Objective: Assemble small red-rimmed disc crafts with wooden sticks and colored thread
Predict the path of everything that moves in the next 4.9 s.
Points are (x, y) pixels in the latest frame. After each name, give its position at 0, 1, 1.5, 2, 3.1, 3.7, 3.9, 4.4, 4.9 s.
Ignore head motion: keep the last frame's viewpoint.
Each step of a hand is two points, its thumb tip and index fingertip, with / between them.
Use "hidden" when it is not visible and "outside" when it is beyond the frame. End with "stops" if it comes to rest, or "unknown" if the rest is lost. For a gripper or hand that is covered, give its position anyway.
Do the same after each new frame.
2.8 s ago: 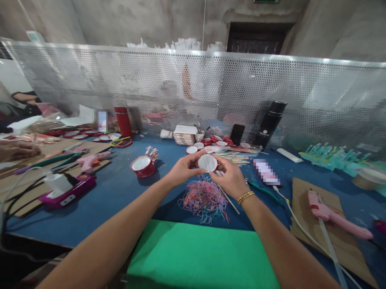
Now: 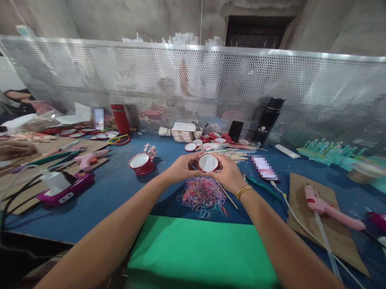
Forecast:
red-rimmed white disc: (207, 163) (207, 164) (205, 165) (203, 170) (198, 174) (198, 174) (199, 174) (201, 169) (202, 173)
left hand: (204, 174)/(207, 152) (203, 174)/(209, 155) (203, 162)/(206, 153) (201, 156)/(202, 159) (188, 150)/(195, 164) (189, 149)/(194, 164) (190, 149)/(195, 164) (200, 156)/(202, 161) (202, 159)/(202, 163)
right hand: (207, 173)/(210, 152) (207, 173)/(207, 155) (207, 175)/(209, 151) (210, 164)/(207, 164) (207, 168)/(203, 166) (206, 168)/(203, 166) (207, 167)/(203, 165) (210, 162)/(203, 161) (209, 164)/(211, 170)

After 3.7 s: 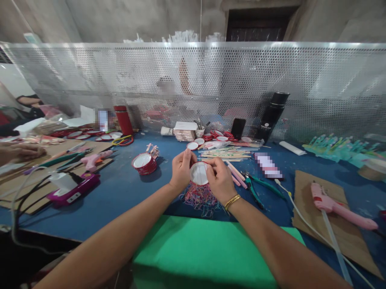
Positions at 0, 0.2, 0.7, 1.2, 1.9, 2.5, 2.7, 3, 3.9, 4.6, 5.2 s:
red-rimmed white disc: (200, 173) (200, 173) (202, 168) (203, 172) (197, 167) (198, 167) (199, 166) (208, 162) (205, 162) stops
left hand: (190, 149)/(196, 163) (191, 148)/(196, 163) (201, 155)/(204, 160) (203, 158)/(203, 162) (198, 154)/(196, 159) (197, 155)/(197, 159) (200, 154)/(199, 159) (204, 157)/(208, 154) (204, 158)/(203, 160) (200, 158)/(201, 164) (200, 155)/(199, 164)
right hand: (208, 166)/(204, 165) (208, 166)/(205, 164) (211, 161)/(205, 159) (210, 162)/(212, 168) (205, 171)/(203, 161) (203, 175)/(202, 163) (205, 169)/(205, 160) (212, 165)/(211, 162) (211, 161)/(209, 163) (210, 160)/(208, 160) (210, 161)/(208, 159)

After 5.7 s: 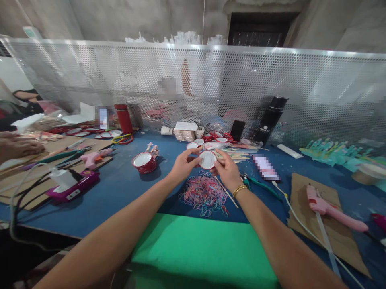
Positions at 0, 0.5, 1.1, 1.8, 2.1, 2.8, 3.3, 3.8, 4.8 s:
red-rimmed white disc: (207, 160) (191, 159) (190, 162) (186, 159) stops
pink stick: hidden (216, 170) (216, 170) (214, 174) (216, 175) (219, 180) stops
left hand: (204, 159)/(203, 151) (190, 155)/(189, 152) (190, 159)/(191, 156) (214, 183)/(221, 179) (207, 167)/(208, 169) (204, 176)/(207, 170) (203, 168)/(207, 169) (201, 167)/(204, 170) (202, 169)/(204, 171)
right hand: (214, 162)/(214, 151) (216, 161)/(216, 154) (227, 164)/(224, 164) (220, 177)/(222, 179) (219, 175)/(222, 179) (240, 165)/(237, 169) (229, 157)/(227, 159) (224, 154)/(222, 155) (229, 176)/(229, 177)

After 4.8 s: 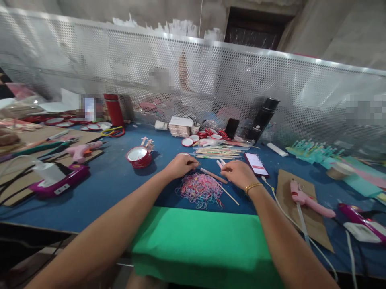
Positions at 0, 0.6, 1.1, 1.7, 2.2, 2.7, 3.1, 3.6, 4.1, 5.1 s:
pink stick: (213, 175) (215, 169) (221, 172) (218, 169) (214, 167) (214, 158) (230, 143) (231, 148) (221, 148) (220, 146)
short pale wooden stick: hidden hidden hidden (196, 153) (189, 154) (199, 158) (193, 155) (193, 155) (202, 160) (209, 164)
left hand: (197, 165)/(199, 167) (196, 161)/(197, 164) (195, 157)/(195, 161) (202, 154)/(206, 156) (197, 153)/(198, 155) (207, 161)/(202, 169) (205, 161)/(202, 160) (202, 161)/(200, 157) (213, 177)/(220, 162) (218, 170)/(215, 174)
right hand: (223, 172)/(222, 173) (216, 170)/(223, 177) (219, 150)/(220, 151) (203, 157)/(202, 160) (216, 168)/(223, 173) (216, 158)/(217, 159) (230, 145)/(230, 142) (225, 146)/(225, 146) (206, 158)/(211, 155) (209, 157)/(210, 162)

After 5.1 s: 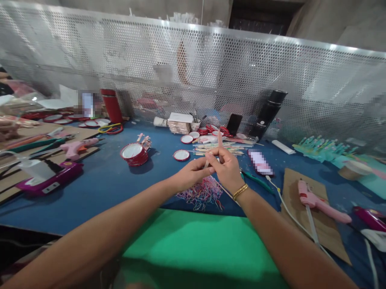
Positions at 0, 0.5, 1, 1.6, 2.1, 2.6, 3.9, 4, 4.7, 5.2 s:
pink stick: (220, 143) (228, 152) (223, 159) stops
left hand: (217, 169)/(213, 173) (209, 157)/(208, 167) (210, 160)/(209, 164) (211, 161)/(209, 170) stops
right hand: (207, 155)/(208, 160) (222, 146)/(219, 149) (214, 152)/(214, 153) stops

